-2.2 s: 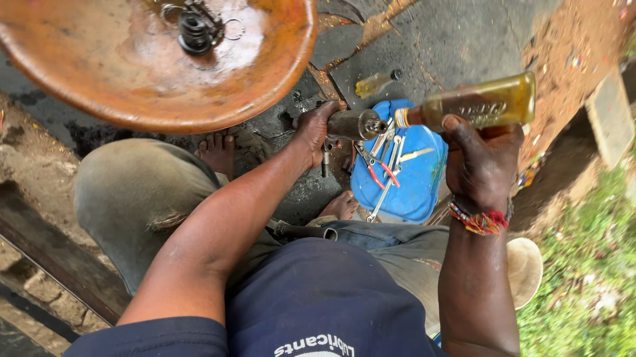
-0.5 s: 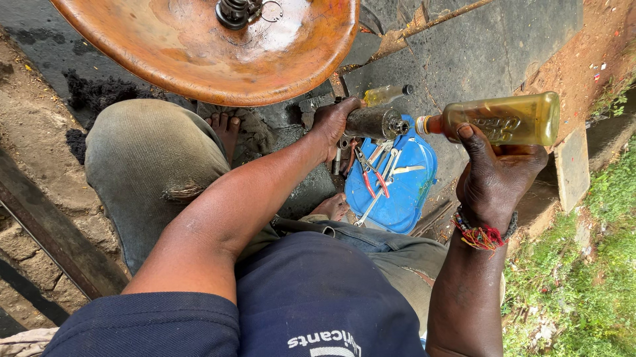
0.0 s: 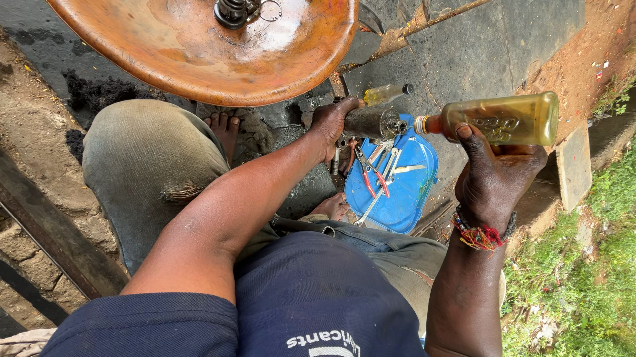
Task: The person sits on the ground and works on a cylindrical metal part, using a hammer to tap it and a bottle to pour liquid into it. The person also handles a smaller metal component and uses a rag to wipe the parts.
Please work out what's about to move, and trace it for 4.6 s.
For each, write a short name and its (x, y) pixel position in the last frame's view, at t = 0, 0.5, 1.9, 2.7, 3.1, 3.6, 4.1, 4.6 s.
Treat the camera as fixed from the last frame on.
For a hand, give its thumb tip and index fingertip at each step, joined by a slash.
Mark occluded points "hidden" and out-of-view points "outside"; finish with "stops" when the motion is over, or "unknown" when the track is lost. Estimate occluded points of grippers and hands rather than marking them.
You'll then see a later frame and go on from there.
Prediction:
glass bottle of oil: (492, 121) (493, 122) (401, 155) (331, 177) (330, 178) stops
cylindrical metal housing: (372, 123) (371, 124) (362, 126) (355, 127) (354, 128) (355, 131) (353, 132) (349, 129)
left hand: (360, 103)/(359, 112) (360, 104)/(360, 114) (354, 103)/(356, 113) (346, 102)/(348, 112) (350, 105)/(349, 114) stops
right hand: (461, 128)/(500, 109) (461, 128)/(495, 112) (415, 145)/(407, 141) (327, 177)/(336, 178) (322, 187)/(337, 171) (321, 188)/(341, 170) (326, 183)/(347, 166) (339, 177)/(355, 162)

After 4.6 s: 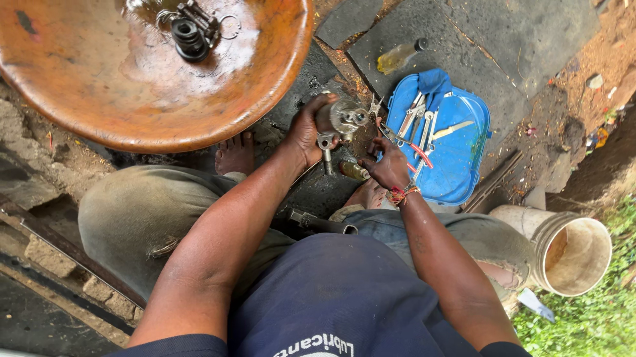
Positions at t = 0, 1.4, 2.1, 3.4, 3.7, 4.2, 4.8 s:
cylindrical metal housing: (341, 117) (407, 127) (400, 120) (397, 125) stops
small metal push rod with eye end: (326, 154) (319, 171) (316, 167) stops
left hand: (330, 97)/(338, 101) (340, 121)/(331, 136) (332, 122)/(326, 136) (327, 125)/(320, 139) stops
right hand: (359, 162)/(375, 141) (383, 133)/(395, 114) (379, 125)/(392, 103) (376, 132)/(389, 109) stops

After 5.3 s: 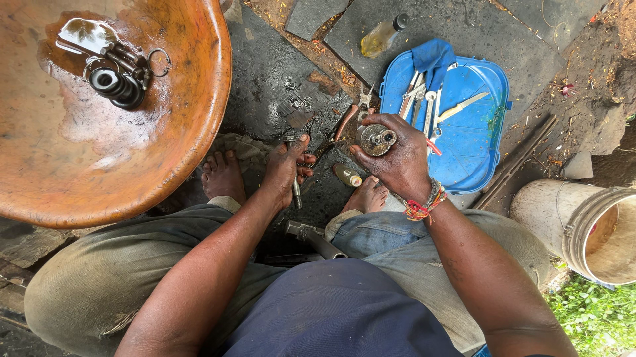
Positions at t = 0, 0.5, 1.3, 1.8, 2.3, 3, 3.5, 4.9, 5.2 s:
cylindrical metal housing: (376, 140) (375, 140) (390, 133) (416, 126) (415, 126) (417, 118) (398, 145) (389, 145) (394, 137)
right hand: (352, 150)/(364, 121) (353, 151)/(364, 122) (360, 141)/(375, 117) (394, 116)/(414, 96) (387, 131)/(405, 111) (386, 131)/(403, 110) (373, 144)/(387, 116) (362, 154)/(375, 124) (366, 146)/(382, 119)

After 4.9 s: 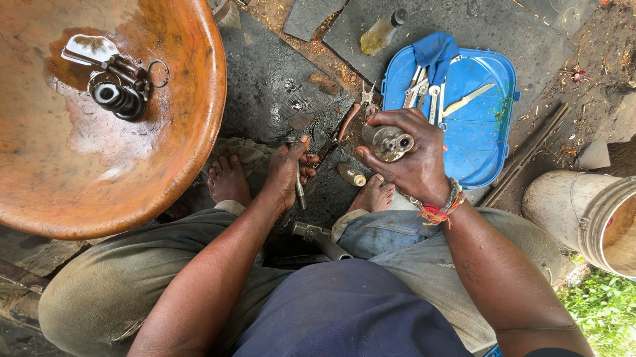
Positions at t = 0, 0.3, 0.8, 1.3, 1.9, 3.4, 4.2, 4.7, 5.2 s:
cylindrical metal housing: (387, 141) (391, 133) (377, 91) (340, 118) (331, 101) (329, 57) outside outside (328, 49)
left hand: (305, 137)/(307, 146) (306, 138)/(305, 146) (299, 127)/(292, 140) (294, 112)/(279, 121) (292, 103)/(274, 108) (293, 98)/(272, 99) (289, 97)/(268, 97) (289, 93)/(266, 91) (290, 100)/(266, 96)
right hand: (361, 152)/(372, 121) (364, 144)/(378, 116) (346, 99)/(361, 74) (322, 123)/(329, 106) (314, 110)/(319, 90) (310, 67)/(320, 34) (351, 28)/outside outside (310, 61)/(326, 25)

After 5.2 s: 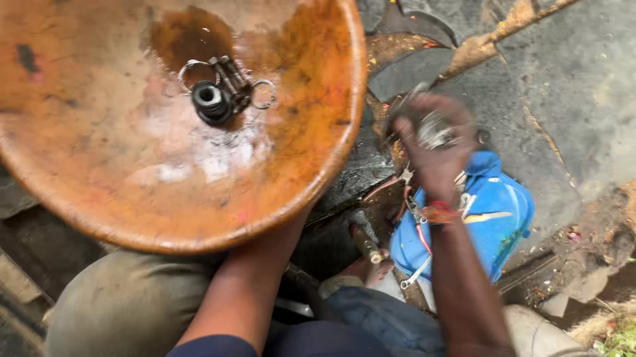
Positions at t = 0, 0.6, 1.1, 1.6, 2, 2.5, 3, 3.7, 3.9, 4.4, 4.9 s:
cylindrical metal housing: (425, 126) (461, 130) (400, 161) (405, 158) (583, 67) (466, 111) (395, 164) (492, 121) (626, 135) (478, 184) (507, 304)
left hand: (340, 129)/(317, 112) (339, 127)/(316, 109) (348, 126)/(325, 106) (346, 120)/(324, 100) (347, 117)/(324, 96) (344, 123)/(323, 99) (345, 117)/(324, 92) (341, 131)/(321, 106) (339, 126)/(318, 100) (343, 149)/(329, 119) (358, 191)/(346, 172)
right hand: (400, 125)/(436, 104) (433, 127)/(449, 124) (393, 149)/(409, 134) (382, 153)/(401, 137) (514, 107)/(573, 86) (430, 107)/(468, 84) (368, 157)/(383, 140) (475, 124)/(509, 112) (506, 150)/(543, 137) (518, 183)/(490, 163) (557, 294)/(516, 288)

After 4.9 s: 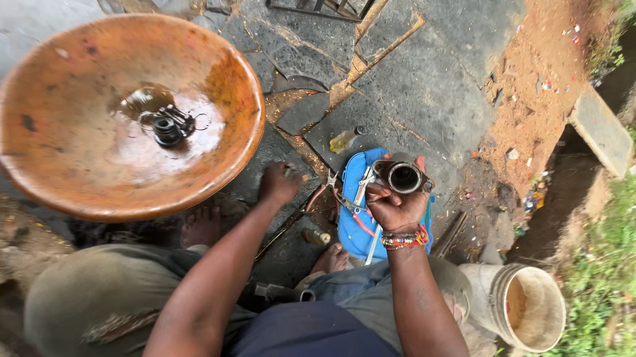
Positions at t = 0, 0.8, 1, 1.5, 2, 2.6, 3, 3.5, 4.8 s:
cylindrical metal housing: (402, 177) (358, 204) (358, 206) (355, 205) (353, 204) (333, 185) (328, 182) (335, 192) (330, 198)
small metal push rod with eye end: (288, 173) (333, 187) (332, 189) (333, 188) (333, 187) (303, 174) (299, 172) (310, 179) (308, 184)
left hand: (304, 177)/(292, 170) (353, 192)/(349, 194) (354, 193)/(350, 192) (353, 195)/(351, 193) (356, 196)/(350, 194) (327, 184)/(321, 175) (322, 181)/(318, 173) (330, 190)/(325, 182) (323, 189)/(320, 188)
right hand: (424, 158)/(396, 159) (355, 177)/(335, 181) (353, 180)/(331, 182) (352, 180)/(330, 189) (350, 183)/(327, 182) (371, 171)/(346, 189) (368, 182)/(369, 164) (344, 201)/(341, 182) (341, 199)/(337, 189)

